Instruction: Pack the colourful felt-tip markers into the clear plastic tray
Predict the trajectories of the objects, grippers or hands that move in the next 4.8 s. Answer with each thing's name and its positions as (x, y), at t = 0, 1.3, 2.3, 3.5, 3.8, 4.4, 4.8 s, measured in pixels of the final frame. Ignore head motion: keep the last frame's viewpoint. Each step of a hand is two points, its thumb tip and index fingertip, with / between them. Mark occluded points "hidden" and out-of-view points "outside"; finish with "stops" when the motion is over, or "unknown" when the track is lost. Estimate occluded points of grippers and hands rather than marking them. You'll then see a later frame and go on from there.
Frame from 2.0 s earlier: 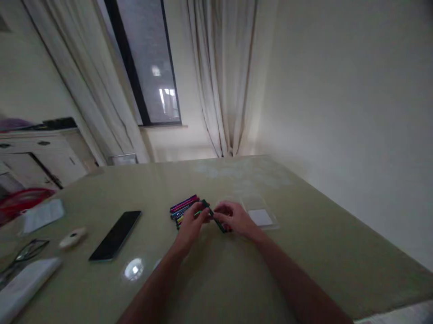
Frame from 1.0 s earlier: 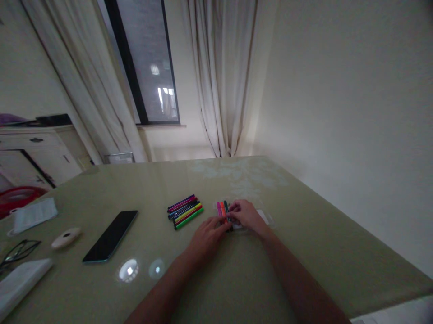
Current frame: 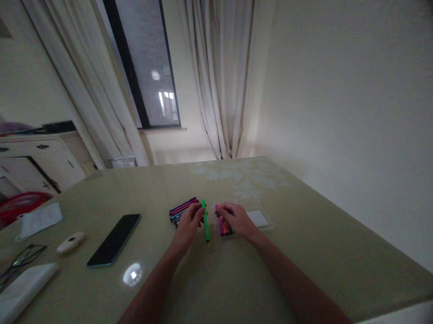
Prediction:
bright green marker: (206, 221) (231, 218) (224, 215) stops
red marker: (190, 218) (190, 218) (195, 216) (230, 214) stops
left hand: (205, 208)/(207, 207) (225, 236)/(234, 225) (196, 218)/(196, 220) (226, 238)/(235, 228) (224, 237)/(235, 226) (225, 238)/(236, 227) (192, 216)/(194, 215)
right hand: (217, 208)/(217, 217) (230, 216)/(232, 217) (228, 212)/(228, 215) (230, 213)/(232, 213) (230, 213)/(232, 213) (232, 217)/(233, 218) (232, 211)/(231, 214)

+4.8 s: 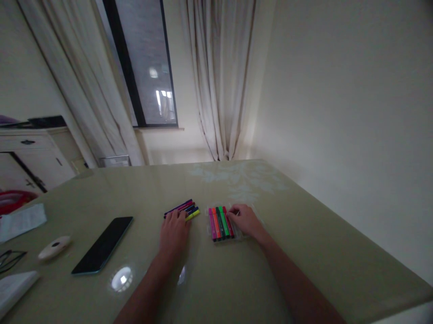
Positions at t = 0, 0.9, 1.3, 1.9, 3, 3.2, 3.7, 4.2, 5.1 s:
clear plastic marker case: (236, 223) (236, 223) (235, 223) (229, 227) (224, 225) stops
yellow marker: (191, 216) (226, 214) (236, 220) (221, 226) stops
dark blue marker: (190, 212) (190, 212) (190, 212) (193, 214) (234, 218) (228, 225) stops
black marker: hidden (180, 217) (180, 217) (180, 217) (180, 217) (180, 217) (180, 217) (195, 209) (229, 223)
left hand: (188, 218)/(189, 217) (212, 219)/(215, 215) (229, 251)/(239, 234) (190, 218)/(192, 214) (228, 249)/(229, 239) (224, 245)/(232, 237) (214, 228)/(219, 226) (194, 213)/(194, 215) (222, 244)/(234, 233)
right hand: (229, 214)/(228, 217) (222, 211)/(220, 212) (232, 217)/(232, 216) (224, 222)/(229, 222) (229, 208)/(228, 213) (224, 221)/(224, 218) (224, 216)/(227, 223) (217, 214)/(217, 219) (226, 217)/(226, 215)

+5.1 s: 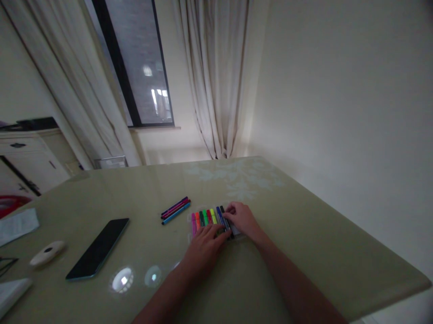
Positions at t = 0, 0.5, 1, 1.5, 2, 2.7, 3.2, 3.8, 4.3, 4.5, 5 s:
black marker: (227, 221) (217, 221) stops
light blue marker: (176, 214) (176, 214) (198, 210) (212, 216) (227, 221) (223, 222) stops
brown marker: (177, 211) (177, 211) (177, 211) (177, 211) (177, 211) (182, 207) (197, 210) (210, 213) (227, 207) (232, 217) (227, 220)
left hand: (221, 242)/(232, 231) (197, 217)/(201, 213) (194, 213)/(197, 215) (210, 219)/(212, 219) (219, 241)/(231, 229) (176, 216)/(178, 207) (190, 212)/(193, 213) (213, 220)/(208, 214) (223, 238)/(224, 222) (222, 243)/(226, 226) (226, 246)/(233, 232)
right hand: (224, 216)/(224, 213) (226, 208)/(226, 213) (215, 210)/(214, 213) (213, 210)/(209, 211) (227, 213)/(226, 213) (226, 208)/(226, 213) (212, 214)/(212, 220) (211, 213)/(207, 213) (228, 201)/(223, 200) (230, 210)/(226, 213) (230, 216)/(231, 217)

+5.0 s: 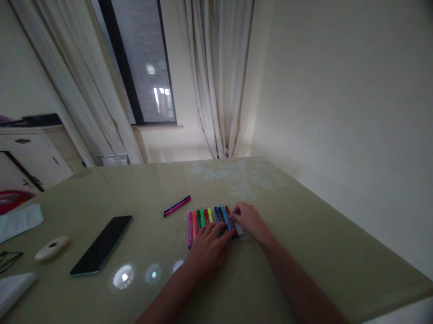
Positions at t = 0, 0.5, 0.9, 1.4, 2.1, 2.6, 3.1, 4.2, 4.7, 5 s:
clear plastic marker case: (215, 225) (214, 225) (214, 225) (214, 225) (214, 225) (214, 225) (213, 227) (206, 215) (211, 213) (211, 213)
magenta marker: (177, 208) (181, 205) (216, 212) (238, 218) (234, 224) (235, 228) (235, 228) hidden hidden hidden
dark purple marker: (177, 204) (177, 204) (177, 204) (177, 204) (177, 204) (191, 201) (240, 210) hidden hidden hidden
left hand: (228, 246)/(236, 232) (173, 215)/(174, 209) (210, 217)/(210, 214) (229, 249)/(235, 226) (226, 237)/(231, 223) (181, 207)/(183, 207) (228, 248)/(233, 227) (217, 220)/(206, 199) (215, 224)/(214, 205) (215, 223)/(214, 203)
right hand: (232, 216)/(233, 217) (229, 212)/(229, 215) (212, 212)/(210, 216) (233, 210)/(233, 215) (232, 215)/(234, 218) (220, 209)/(221, 215) (234, 206)/(236, 211) (219, 206)/(211, 209) (213, 223)/(201, 216) (215, 221)/(203, 214)

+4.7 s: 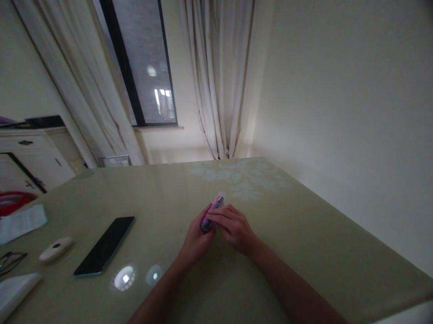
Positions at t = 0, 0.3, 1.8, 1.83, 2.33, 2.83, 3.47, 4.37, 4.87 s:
clear plastic marker case: (213, 213) (212, 214) (226, 217) (226, 217) (236, 208) (277, 198) (277, 199) (277, 200) (235, 208)
left hand: (217, 225)/(215, 205) (217, 224)/(215, 203) (228, 241)/(217, 207) (227, 239)/(218, 208) (206, 221)/(206, 207) (208, 222)/(209, 210) (216, 234)/(223, 226) (206, 223)/(203, 236) (219, 227)/(213, 215)
right hand: (215, 223)/(203, 217) (217, 222)/(204, 215) (235, 199)/(230, 198) (235, 199)/(231, 198) (226, 215)/(223, 203) (267, 199)/(266, 192) (206, 218)/(203, 226) (271, 191)/(279, 188) (235, 205)/(239, 200)

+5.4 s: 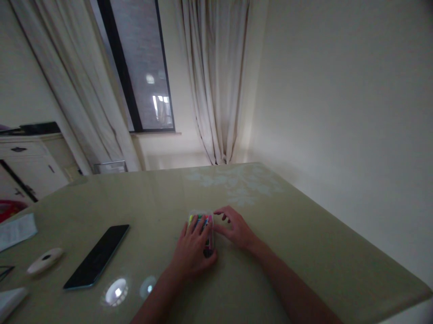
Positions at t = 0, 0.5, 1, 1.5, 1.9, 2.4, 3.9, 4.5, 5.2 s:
clear plastic marker case: (201, 230) (210, 232) (216, 242) (213, 233) (218, 233) (226, 236) (250, 242) (247, 242) (246, 243)
pink and orange markers: hidden hidden hidden hidden hidden (204, 230) (204, 230) (220, 241) (172, 219)
left hand: (213, 251)/(213, 220) (210, 234)/(213, 216) (224, 251)/(225, 225) (215, 236)/(217, 219) (210, 226)/(217, 214) (200, 220)/(202, 218) (231, 272)/(221, 224) (226, 250)/(225, 223) (174, 227)/(170, 225)
right hand: (213, 227)/(214, 214) (210, 241)/(207, 214) (219, 223)/(212, 215) (224, 212)/(222, 210) (229, 207)/(223, 199) (243, 199)/(242, 197) (220, 212)/(226, 222) (217, 210)/(225, 227) (225, 213)/(232, 223)

